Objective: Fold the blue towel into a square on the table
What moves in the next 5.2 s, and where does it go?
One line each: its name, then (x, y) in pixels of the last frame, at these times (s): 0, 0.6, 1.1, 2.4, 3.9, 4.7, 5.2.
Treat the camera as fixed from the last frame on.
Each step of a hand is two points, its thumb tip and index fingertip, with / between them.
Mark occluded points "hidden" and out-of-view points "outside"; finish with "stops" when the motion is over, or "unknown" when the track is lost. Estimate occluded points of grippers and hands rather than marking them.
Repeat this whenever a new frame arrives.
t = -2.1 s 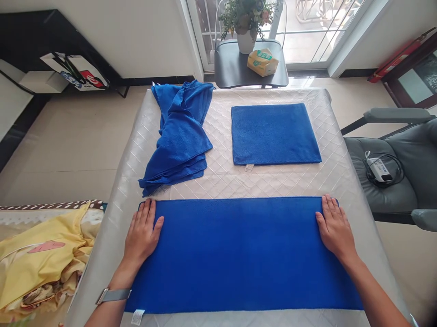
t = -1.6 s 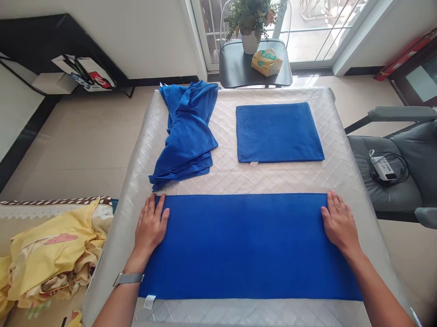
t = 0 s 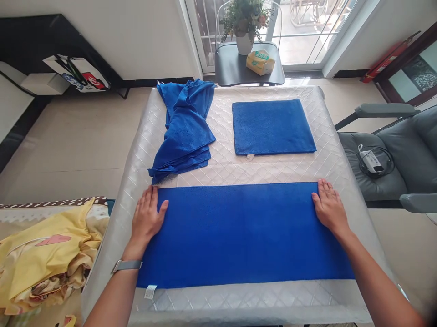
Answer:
left hand: (167, 201)/(157, 187) (173, 201)/(160, 185) (249, 228)/(239, 203) (170, 239)/(156, 222) (159, 202)/(150, 188) (236, 205)/(227, 184) (166, 199)/(156, 185)
right hand: (313, 195)/(318, 180) (299, 203)/(306, 184) (246, 224)/(248, 204) (307, 223)/(316, 205) (315, 198)/(323, 181) (254, 201)/(258, 183) (316, 196)/(322, 181)

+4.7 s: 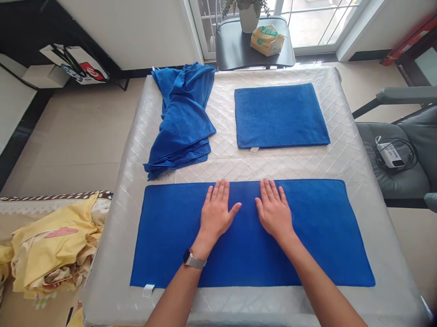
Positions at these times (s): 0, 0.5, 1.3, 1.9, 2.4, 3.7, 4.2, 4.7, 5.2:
left hand: (239, 204)/(229, 181) (163, 196)/(153, 181) (215, 222)/(209, 198) (197, 237)/(185, 216) (158, 252)/(148, 232) (157, 265)/(144, 245) (248, 277)/(239, 242) (179, 256)/(163, 238) (160, 257)/(140, 241)
right hand: (259, 200)/(263, 180) (329, 195)/(336, 178) (274, 221)/(279, 199) (305, 224)/(313, 204) (335, 225)/(344, 205) (341, 257)/(350, 234) (255, 258)/(248, 237) (302, 244)/(311, 223) (334, 242)/(346, 221)

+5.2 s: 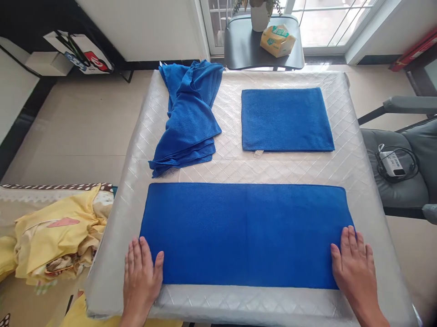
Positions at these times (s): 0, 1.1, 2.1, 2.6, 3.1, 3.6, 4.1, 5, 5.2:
left hand: (163, 252)/(144, 236) (163, 244)/(147, 227) (237, 234)/(223, 207) (155, 237)/(141, 219) (254, 230)/(244, 199) (212, 205)/(201, 183) (170, 201)/(160, 183) (254, 211)/(247, 184) (242, 207)/(235, 182)
right hand: (333, 249)/(347, 230) (326, 238)/(337, 219) (265, 227)/(270, 207) (333, 233)/(345, 215) (254, 213)/(256, 194) (289, 207)/(295, 188) (327, 205)/(334, 188) (247, 205)/(250, 185) (259, 204)/(263, 184)

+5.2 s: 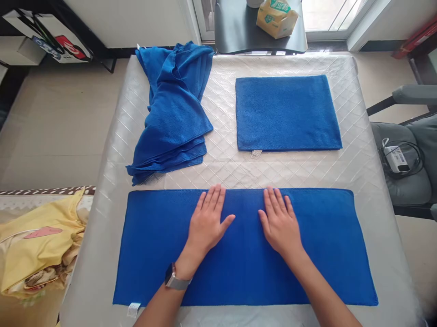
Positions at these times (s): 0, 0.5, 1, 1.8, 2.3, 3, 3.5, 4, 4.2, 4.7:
left hand: (238, 216)/(229, 188) (156, 206)/(145, 187) (152, 206)/(140, 187) (176, 222)/(169, 201) (250, 219)/(242, 193) (164, 207)/(155, 187) (162, 205)/(151, 186) unknown
right hand: (257, 212)/(261, 191) (332, 204)/(343, 185) (333, 204)/(343, 185) (319, 220)/(325, 199) (248, 214)/(250, 192) (330, 207)/(339, 187) stops

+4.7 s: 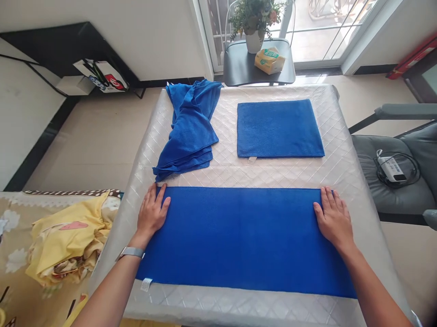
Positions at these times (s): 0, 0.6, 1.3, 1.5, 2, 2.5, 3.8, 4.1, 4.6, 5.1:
left hand: (169, 197)/(165, 183) (169, 197)/(166, 183) (248, 215)/(243, 193) (248, 214)/(242, 193) (207, 203)/(201, 186) (175, 203)/(168, 184) (156, 247)/(146, 227) (196, 254)/(185, 233) (243, 268)/(235, 242) (171, 258)/(158, 239)
right hand: (317, 204)/(324, 187) (317, 204)/(323, 187) (240, 212)/(238, 192) (240, 212)/(240, 193) (295, 206)/(299, 189) (322, 207)/(331, 191) (329, 240)/(338, 221) (287, 254)/(293, 235) (240, 258)/(239, 240) (299, 264)/(309, 244)

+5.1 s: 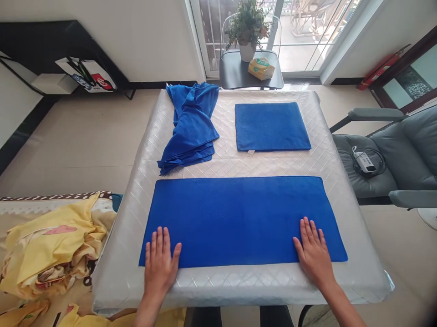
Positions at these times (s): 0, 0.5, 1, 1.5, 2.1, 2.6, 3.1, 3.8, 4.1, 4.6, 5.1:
left hand: (180, 245)/(166, 229) (163, 246)/(145, 233) (253, 241)/(243, 217) (194, 241)/(181, 222) (166, 242)/(147, 227) (245, 227)/(235, 204) (181, 225)/(169, 209) (245, 218)/(236, 195) (241, 212)/(228, 191) (166, 217)/(155, 203) (242, 203)/(233, 180)
right hand: (296, 239)/(303, 220) (320, 238)/(329, 220) (243, 232)/(243, 212) (282, 231)/(289, 212) (317, 233)/(322, 214) (241, 220)/(244, 202) (304, 219)/(313, 202) (252, 211)/(256, 193) (251, 208)/(256, 191) (312, 208)/(320, 192) (248, 198)/(250, 179)

